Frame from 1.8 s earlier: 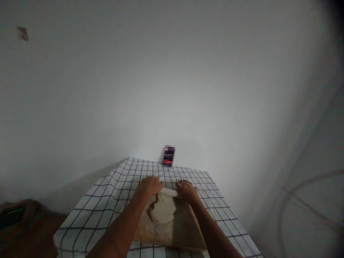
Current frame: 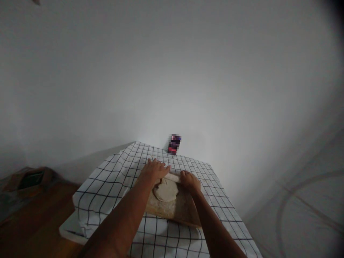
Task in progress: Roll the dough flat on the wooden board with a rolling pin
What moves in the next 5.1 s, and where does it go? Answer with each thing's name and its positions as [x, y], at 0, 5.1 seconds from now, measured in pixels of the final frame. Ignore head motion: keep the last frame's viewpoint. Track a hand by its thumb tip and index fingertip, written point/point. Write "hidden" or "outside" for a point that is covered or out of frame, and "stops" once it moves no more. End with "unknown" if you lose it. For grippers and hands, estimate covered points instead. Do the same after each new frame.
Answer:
white rolling pin: [171, 177] [172, 185]
left hand: [169, 168]/[167, 167] [166, 174]/[165, 174]

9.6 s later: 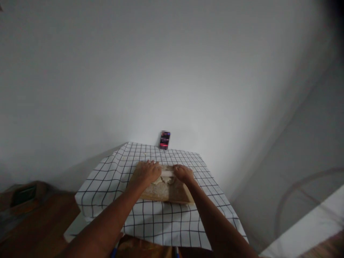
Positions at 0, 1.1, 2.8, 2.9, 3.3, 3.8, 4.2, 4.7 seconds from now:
right hand: [176, 168]/[174, 169] [178, 172]/[176, 172] [178, 170]/[176, 175] [178, 169]/[176, 174] [179, 173]/[176, 177] [178, 171]/[176, 175] [178, 175]/[175, 180] [178, 174]/[175, 178]

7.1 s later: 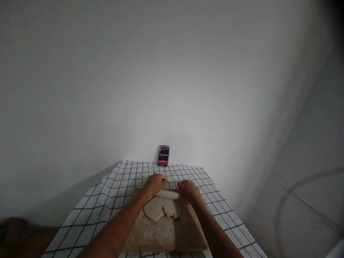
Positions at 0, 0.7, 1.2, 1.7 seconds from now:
left hand: [166, 179]/[164, 185] [159, 187]/[160, 191] stops
right hand: [181, 183]/[180, 189] [178, 194]/[176, 196] [180, 189]/[178, 192] [181, 188]/[180, 193]

